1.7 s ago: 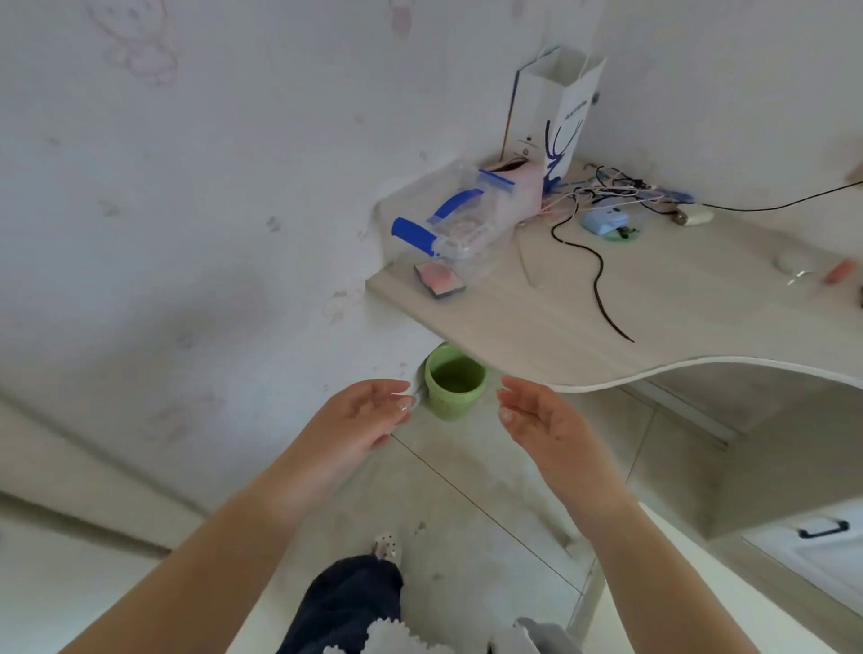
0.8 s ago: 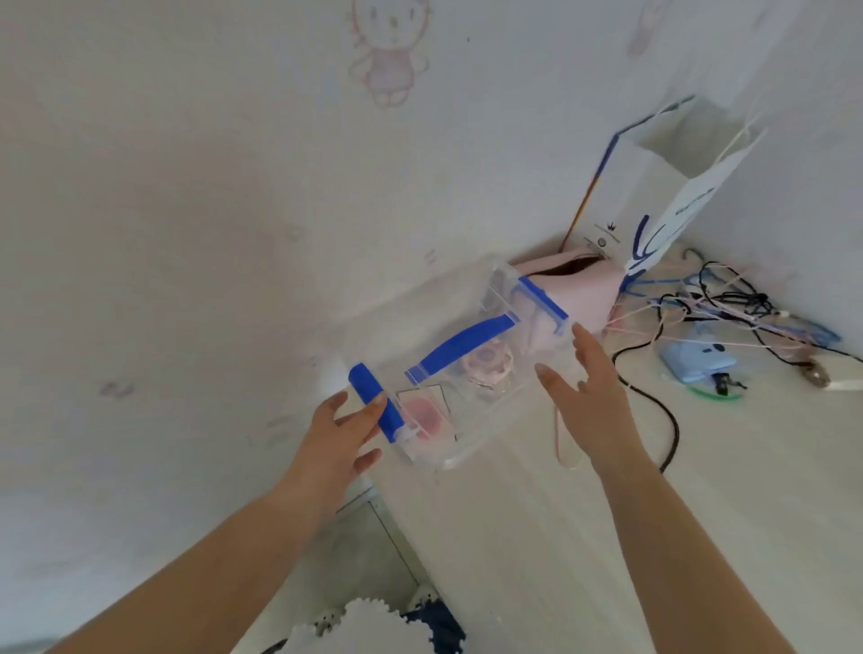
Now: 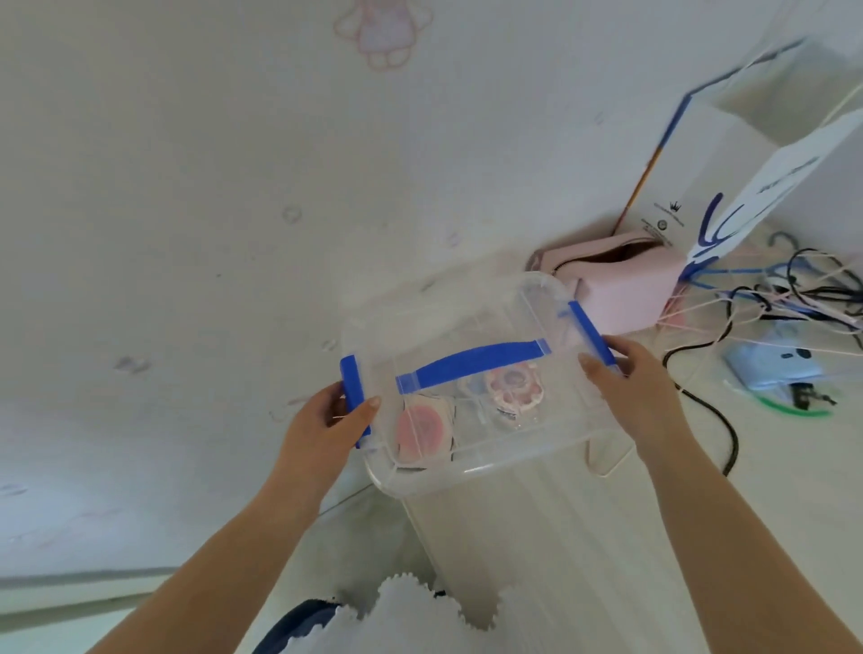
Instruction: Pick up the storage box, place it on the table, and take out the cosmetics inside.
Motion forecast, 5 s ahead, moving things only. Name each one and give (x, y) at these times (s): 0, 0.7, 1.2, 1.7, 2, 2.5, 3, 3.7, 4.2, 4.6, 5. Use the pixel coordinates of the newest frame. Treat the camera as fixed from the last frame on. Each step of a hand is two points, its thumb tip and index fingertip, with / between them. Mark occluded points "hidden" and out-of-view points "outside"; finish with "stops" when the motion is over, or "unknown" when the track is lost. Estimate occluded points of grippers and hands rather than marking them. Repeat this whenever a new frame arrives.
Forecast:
clear storage box with blue latches: (475, 391) outside outside hidden hidden hidden hidden hidden hidden hidden hidden
clear lid with blue handle: (475, 367) outside outside hidden hidden hidden hidden hidden hidden hidden hidden
round pink blush compact: (421, 429) (300, 618) outside outside hidden hidden hidden hidden hidden hidden hidden
round pink and white flower compact: (515, 386) outside outside hidden hidden hidden hidden hidden hidden hidden hidden
white rectangular palette with black edges: (429, 436) (312, 632) outside outside hidden hidden hidden hidden hidden hidden hidden
left hand: (378, 398)/(379, 386) (232, 548)/(261, 554) outside unknown
right hand: (582, 352)/(597, 335) outside outside unknown

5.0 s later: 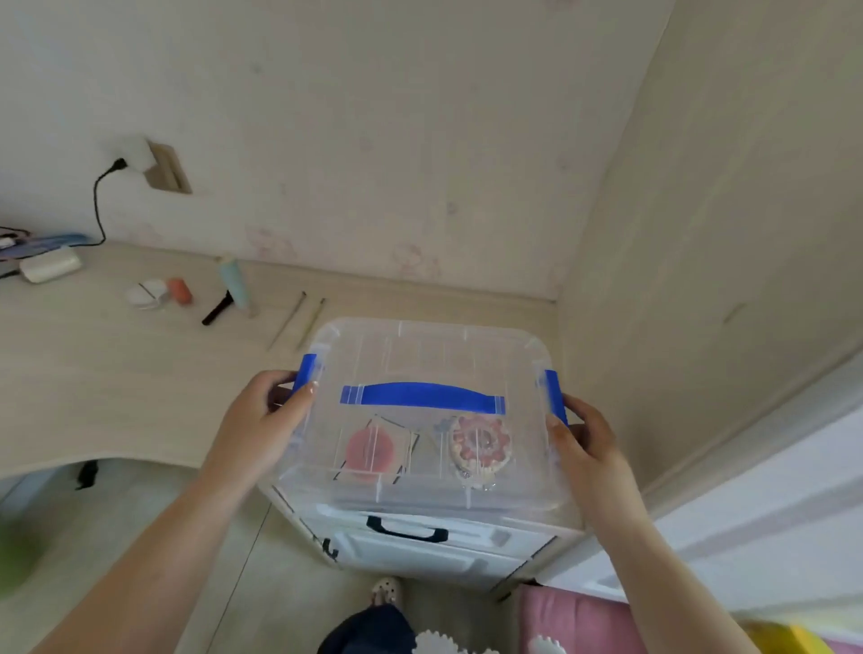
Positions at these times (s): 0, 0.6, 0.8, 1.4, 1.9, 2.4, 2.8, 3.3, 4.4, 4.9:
clear storage box with blue latches: (426, 432) (436, 357) (436, 350) stops
clear lid with blue handle: (423, 403) (431, 319) (430, 312) (430, 313) (430, 313) (423, 301) (423, 271) (438, 227) (447, 291) (451, 284)
round pink blush compact: (369, 450) (385, 352) stops
round pink and white flower compact: (480, 441) (470, 362) (467, 353) stops
white rectangular palette with black edges: (382, 457) (395, 366) stops
ornate blue and white oblong palette: (472, 472) (447, 362) (446, 352) stops
left hand: (309, 386)/(309, 379) (352, 290)/(349, 290) (355, 287)/(350, 283) (348, 281)/(351, 285) (333, 295)/(349, 300) (353, 334)/(351, 282) (347, 295)/(342, 242) (374, 203)/(374, 187) (387, 243)/(380, 250) (420, 303)/(435, 284)
right hand: (550, 421)/(554, 396) (519, 335)/(510, 325) (514, 322)/(505, 313) (519, 313)/(514, 329) (533, 333)/(519, 346) (470, 363)/(500, 308) (476, 329)/(504, 269) (511, 216)/(540, 221) (497, 260)/(522, 271) (450, 296)/(448, 271)

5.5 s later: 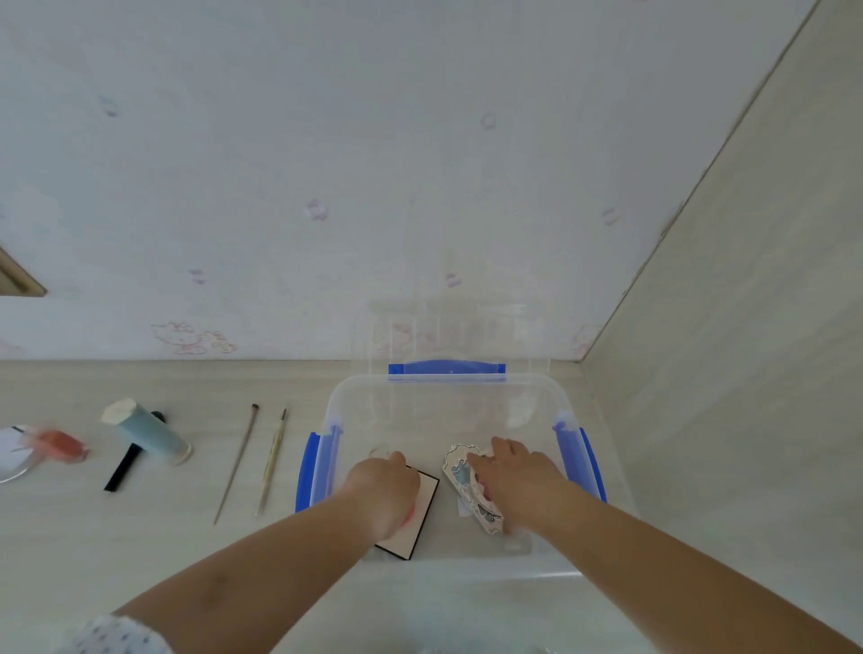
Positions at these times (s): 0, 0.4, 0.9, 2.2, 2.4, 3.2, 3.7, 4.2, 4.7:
round pink blush compact: (403, 510) (420, 495) (314, 533) outside outside outside stops
round pink and white flower compact: (488, 485) (486, 480) (417, 453) outside outside (5, 579) stops
left hand: (381, 504)/(394, 481) (409, 504)/(400, 478) (338, 557)/(308, 464) outside outside outside (138, 526)/(166, 456) (424, 489)/(415, 425) (434, 504)/(379, 444)
right hand: (512, 508)/(481, 452) (500, 501)/(478, 450) (411, 500)/(378, 387) outside outside/(13, 526) outside/(42, 472) (240, 504)/(260, 440) (464, 460)/(483, 413) (462, 505)/(489, 445)

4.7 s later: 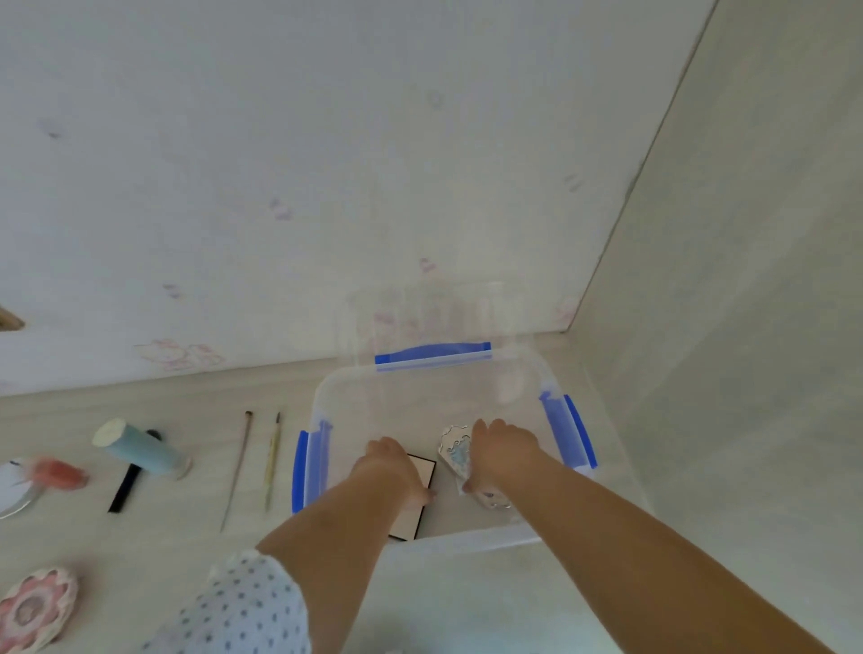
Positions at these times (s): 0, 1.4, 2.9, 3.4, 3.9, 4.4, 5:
white rectangular palette with black edges: (411, 496) (332, 412) (133, 622) (139, 602) (125, 613) stops
ornate blue and white oblong palette: (468, 464) (400, 356) (236, 592) (225, 583) stops
left hand: (435, 489)/(376, 438) (367, 380)/(331, 361) (178, 595)/(139, 561) (181, 568)/(141, 542) (155, 461)/(152, 449) (307, 364)/(313, 356) (361, 338)/(337, 331)
right hand: (462, 487)/(483, 426) (371, 387)/(417, 317) (193, 608)/(267, 529) (189, 577)/(258, 495) (145, 527)/(177, 452) (373, 393)/(385, 335) (499, 331)/(535, 305)

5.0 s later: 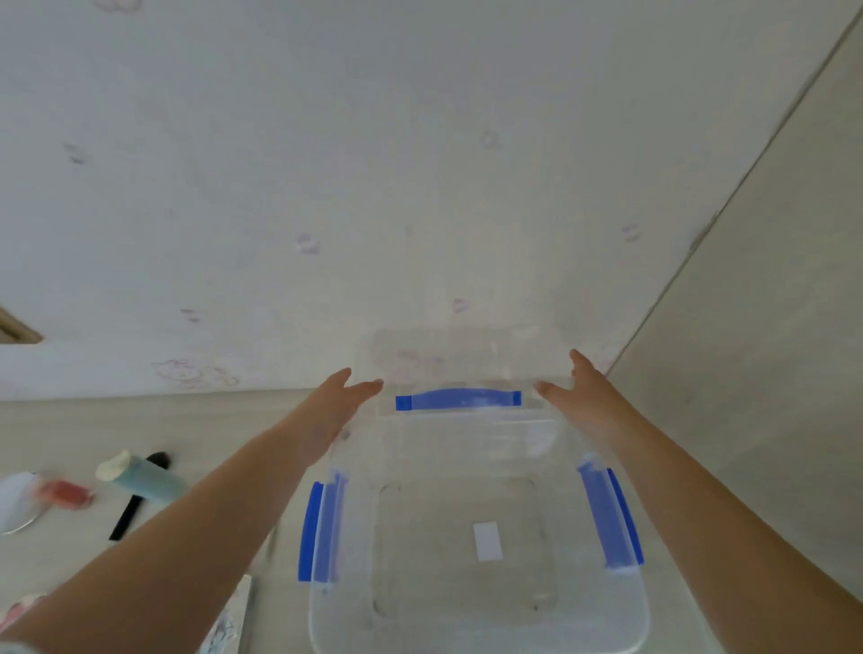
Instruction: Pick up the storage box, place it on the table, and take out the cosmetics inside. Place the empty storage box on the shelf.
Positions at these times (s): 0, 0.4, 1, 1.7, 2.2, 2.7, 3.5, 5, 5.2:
clear storage box with blue latches: (469, 529) (469, 529) (469, 529) (469, 529) (469, 529) (469, 529) (474, 548) outside hidden
clear lid with blue handle: (458, 396) (461, 378) (468, 465) (465, 531) (467, 522) (467, 522) (465, 522) (208, 580) hidden
left hand: (382, 380)/(357, 365) (366, 358)/(355, 347) (291, 484)/(302, 489) (334, 590)/(339, 562) (336, 560)/(329, 539) (335, 553)/(342, 556) (339, 544)/(334, 514) outside unknown
right hand: (532, 379)/(572, 349) (579, 375)/(582, 338) (657, 485)/(640, 454) (634, 558)/(613, 521) (614, 550)/(607, 524) (614, 544)/(614, 506) (607, 544)/(624, 495) unknown

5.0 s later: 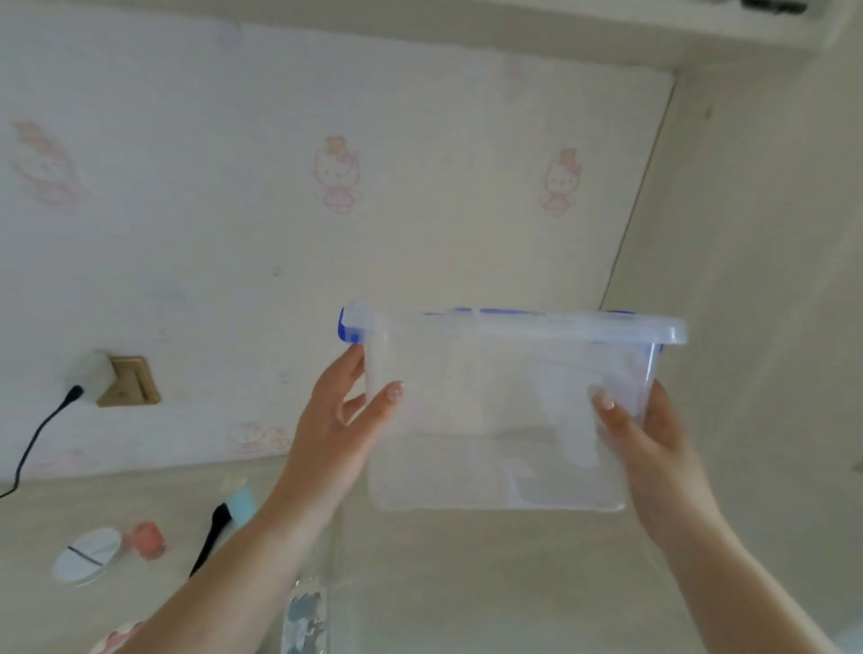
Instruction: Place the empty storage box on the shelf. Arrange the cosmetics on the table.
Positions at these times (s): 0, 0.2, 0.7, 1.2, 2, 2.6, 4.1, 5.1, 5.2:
clear storage box with blue latches: (502, 411) (515, 353) outside hidden outside outside hidden hidden hidden
clear lid with blue handle: (510, 324) (521, 230) hidden hidden outside outside hidden hidden hidden
left hand: (397, 388)/(389, 338) (386, 336)/(360, 251) unknown
right hand: (604, 399)/(600, 361) (643, 332)/(633, 296) outside unknown

